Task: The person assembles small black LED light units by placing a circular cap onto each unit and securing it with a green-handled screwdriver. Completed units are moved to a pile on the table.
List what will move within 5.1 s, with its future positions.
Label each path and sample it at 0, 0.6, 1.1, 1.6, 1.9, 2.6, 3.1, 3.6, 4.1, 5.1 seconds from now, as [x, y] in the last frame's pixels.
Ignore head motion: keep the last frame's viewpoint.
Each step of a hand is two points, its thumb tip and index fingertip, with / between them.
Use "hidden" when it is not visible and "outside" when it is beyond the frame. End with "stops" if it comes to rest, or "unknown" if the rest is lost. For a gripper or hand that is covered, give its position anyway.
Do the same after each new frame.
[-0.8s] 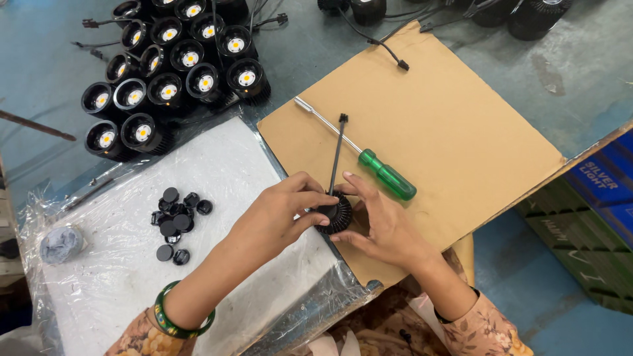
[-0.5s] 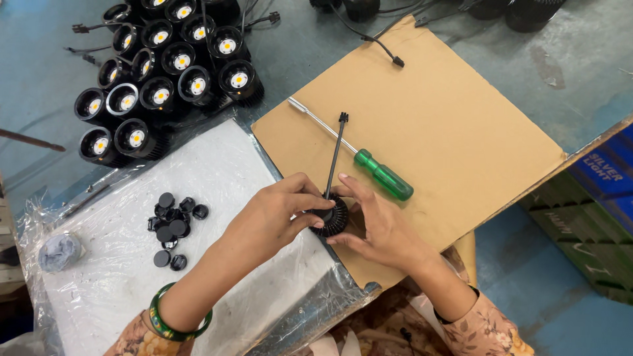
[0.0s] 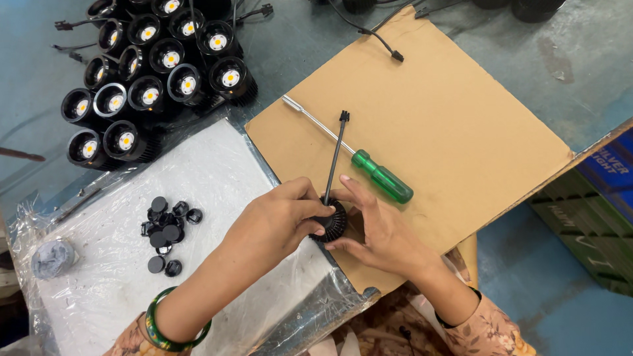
green-handled screwdriver: [356, 154] [356, 154] [356, 154] [415, 110] [614, 143] [465, 214] [520, 266] [452, 237] [367, 211] [476, 213]
left hand: [320, 230]/[328, 212] [320, 231]/[330, 205] [327, 227]/[333, 204] [330, 227]/[337, 202] [332, 228]/[339, 203] [334, 227]/[339, 202] [335, 227]/[340, 203] [333, 225]/[338, 203] stops
right hand: [330, 251]/[345, 177] [329, 248]/[330, 218] [344, 231]/[345, 206] [414, 120]/[425, 109] outside/[581, 142] [470, 228]/[442, 232] [521, 282]/[507, 285] [454, 249]/[437, 251] [392, 211]/[382, 218] [493, 237]/[462, 237]

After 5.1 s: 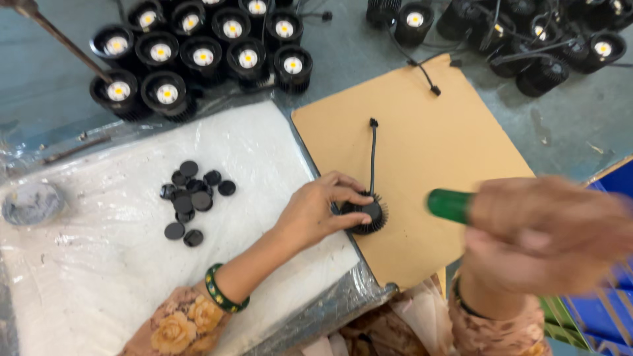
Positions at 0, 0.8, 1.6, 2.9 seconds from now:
black finned LED light unit with cable: [365, 214] [368, 213] [387, 204] [401, 217]
green-handled screwdriver: [544, 218] [469, 228] [474, 232] [575, 238]
left hand: [369, 224]/[370, 204] [356, 241]/[385, 200] [375, 228]/[410, 179] [399, 247]/[400, 197]
right hand: [559, 236]/[516, 238] [466, 222]/[447, 245] [469, 226]/[448, 245] outside/[560, 246]

